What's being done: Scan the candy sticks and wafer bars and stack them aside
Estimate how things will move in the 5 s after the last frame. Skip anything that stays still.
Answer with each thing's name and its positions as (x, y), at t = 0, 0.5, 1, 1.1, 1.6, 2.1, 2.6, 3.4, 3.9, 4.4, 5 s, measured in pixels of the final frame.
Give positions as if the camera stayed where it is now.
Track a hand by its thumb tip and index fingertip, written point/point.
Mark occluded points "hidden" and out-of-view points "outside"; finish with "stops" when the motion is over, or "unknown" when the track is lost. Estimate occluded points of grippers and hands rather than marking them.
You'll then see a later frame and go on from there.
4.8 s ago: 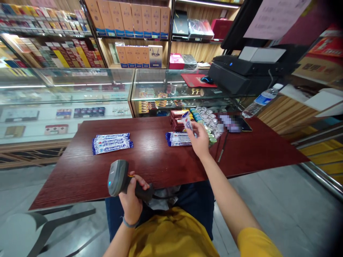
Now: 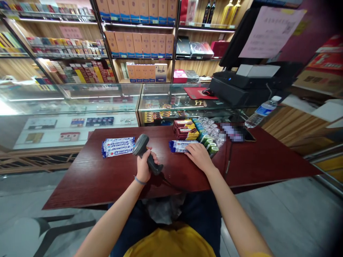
gray handheld barcode scanner: (144, 150) (142, 149) (142, 148) (145, 148) (149, 148) (147, 149) (143, 151) (138, 157) (135, 158) (135, 157) (140, 154)
blue and white candy stick: (184, 148) (184, 141) (169, 127) (166, 128) (164, 126) (163, 125) (145, 134) (119, 147) (120, 139) hidden hidden
bunch of blue and white candy sticks: (118, 146) (118, 146) (118, 146) (118, 146) (118, 146) (118, 146) (118, 146) (118, 143) (121, 135) stops
left hand: (151, 149)/(150, 149) (150, 150)/(149, 149) (150, 151)/(149, 149) (154, 152)/(153, 151) (158, 153)/(157, 153) (156, 153)/(155, 152) (151, 156)/(152, 154) (145, 160)/(148, 158) (143, 159)/(145, 158) (143, 159)/(144, 158) (149, 158)/(149, 156)
right hand: (186, 152)/(185, 149) (182, 141)/(182, 136) (171, 121)/(166, 121) (168, 121)/(163, 123) (164, 120)/(159, 124) (164, 118)/(160, 123) unknown

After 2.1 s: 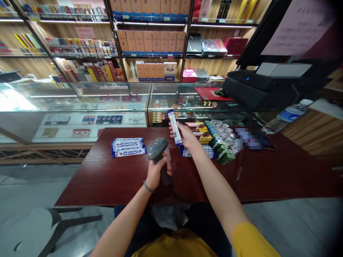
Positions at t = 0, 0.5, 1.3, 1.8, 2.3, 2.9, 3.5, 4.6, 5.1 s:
gray handheld barcode scanner: (158, 152) (154, 155) (148, 160) (146, 161) (145, 161) (151, 158) (152, 158) (157, 159) (161, 159)
blue and white candy stick: (175, 128) (155, 136) (128, 148) (130, 139) hidden hidden hidden hidden hidden
blue and white candy stick: hidden hidden hidden hidden hidden (195, 153) (196, 153) (180, 137) (175, 136)
bunch of blue and white candy sticks: (129, 146) (129, 146) (127, 143) (130, 135) stops
left hand: (168, 158)/(166, 156) (163, 161)/(163, 158) (156, 164)/(158, 161) (154, 164)/(155, 162) (153, 163)/(154, 161) (160, 162)/(160, 160) (161, 162)/(159, 159) (166, 166)/(165, 163) (170, 167)/(169, 165)

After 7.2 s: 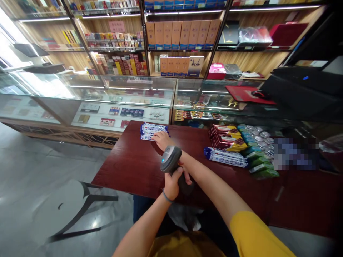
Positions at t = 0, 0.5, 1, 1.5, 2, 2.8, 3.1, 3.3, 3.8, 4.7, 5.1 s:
gray handheld barcode scanner: (171, 161) (168, 160) (176, 161) (177, 162) (176, 161) (182, 160) (192, 164) (194, 168) (183, 170) (162, 173) (162, 174)
blue and white candy stick: hidden hidden (223, 159) (224, 158) (225, 142) (208, 140) (202, 137) (202, 136) (200, 134) (155, 136) (153, 136)
left hand: (181, 167)/(181, 164) (178, 164)/(178, 161) (185, 167)/(185, 164) (187, 168)/(186, 164) (186, 168)/(185, 164) (192, 170)/(190, 166) (205, 174)/(198, 171) (209, 179)/(201, 176) (197, 179)/(190, 172) (173, 178)/(172, 175) (173, 177)/(172, 174)
right hand: (156, 140)/(151, 139) (164, 141)/(159, 138) (232, 159)/(228, 155) (233, 164)/(228, 163) (228, 142)/(225, 137) (209, 140)/(204, 139) (204, 136)/(198, 136) (203, 136)/(198, 135) (202, 133)/(196, 133) (157, 143)/(156, 142) (156, 143)/(154, 140)

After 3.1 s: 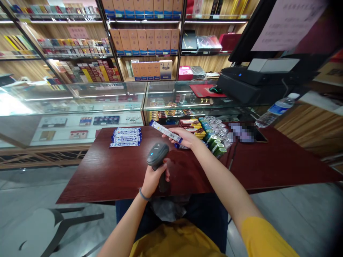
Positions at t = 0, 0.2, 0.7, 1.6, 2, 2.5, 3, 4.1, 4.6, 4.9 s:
gray handheld barcode scanner: (158, 157) (158, 160) (149, 164) (132, 172) (131, 172) (131, 172) (132, 172) (140, 163) (157, 160) (158, 161)
blue and white candy stick: (166, 132) (166, 131) (164, 130) (126, 139) stops
blue and white candy stick: hidden hidden hidden hidden hidden hidden (189, 145) (174, 127) (164, 130) (163, 129)
left hand: (167, 163)/(165, 162) (169, 166)/(166, 166) (159, 168)/(157, 165) (141, 174)/(142, 171) (141, 173)/(143, 171) (142, 172)/(142, 170) (143, 173)/(143, 170) (149, 166)/(148, 163) (168, 164)/(166, 163) (169, 166)/(168, 166)
right hand: (168, 131)/(163, 132) (168, 131)/(163, 131) (167, 129)/(162, 130) (130, 145)/(129, 145) (129, 146)/(128, 144) (171, 142)/(168, 139) (194, 149)/(192, 146) (176, 127)/(173, 124) (167, 128)/(162, 130) (165, 127)/(161, 129)

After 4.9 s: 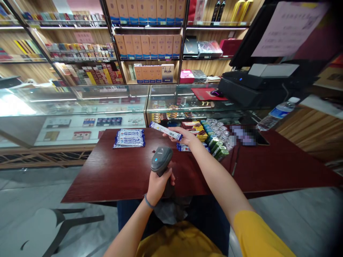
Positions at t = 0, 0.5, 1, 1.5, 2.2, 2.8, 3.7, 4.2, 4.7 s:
gray handheld barcode scanner: (162, 162) (156, 163) (140, 170) (139, 171) (139, 171) (169, 162) (222, 168) (224, 170) (205, 167)
blue and white candy stick: (166, 131) (165, 130) (148, 131) (127, 147) (130, 149) stops
blue and white candy stick: hidden hidden hidden hidden hidden (193, 146) (193, 146) (193, 146) (161, 139)
left hand: (172, 167)/(171, 167) (166, 167)/(165, 168) (149, 172)/(150, 170) stops
right hand: (168, 129)/(164, 131) (167, 129)/(163, 131) (150, 134)/(151, 132) (133, 150)/(131, 149) (135, 151)/(133, 148) (180, 182)/(176, 163) (218, 175)/(217, 171) (216, 175)/(216, 173) (197, 175)/(198, 169)

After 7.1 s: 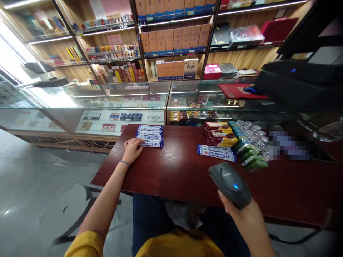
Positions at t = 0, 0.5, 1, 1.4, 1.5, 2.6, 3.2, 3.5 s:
gray handheld barcode scanner: (230, 185) (269, 188) (279, 168) (272, 175) (272, 176) (229, 183) (225, 182) (226, 183)
blue and white candy stick: (215, 149) (215, 149) (215, 149) (215, 151) (216, 151) (180, 133) (179, 136) (179, 136)
left hand: (143, 146)/(145, 144) (168, 150)/(170, 146) (204, 156)/(207, 149) (201, 155)/(203, 153) (200, 154)/(202, 153) (174, 139)/(171, 142) stops
right hand: (219, 191)/(222, 189) (252, 193)/(254, 202) (261, 175)/(263, 183) (256, 181)/(260, 191) (255, 182)/(259, 191) (221, 190)/(223, 179) (219, 191)/(219, 182) (220, 191)/(220, 181)

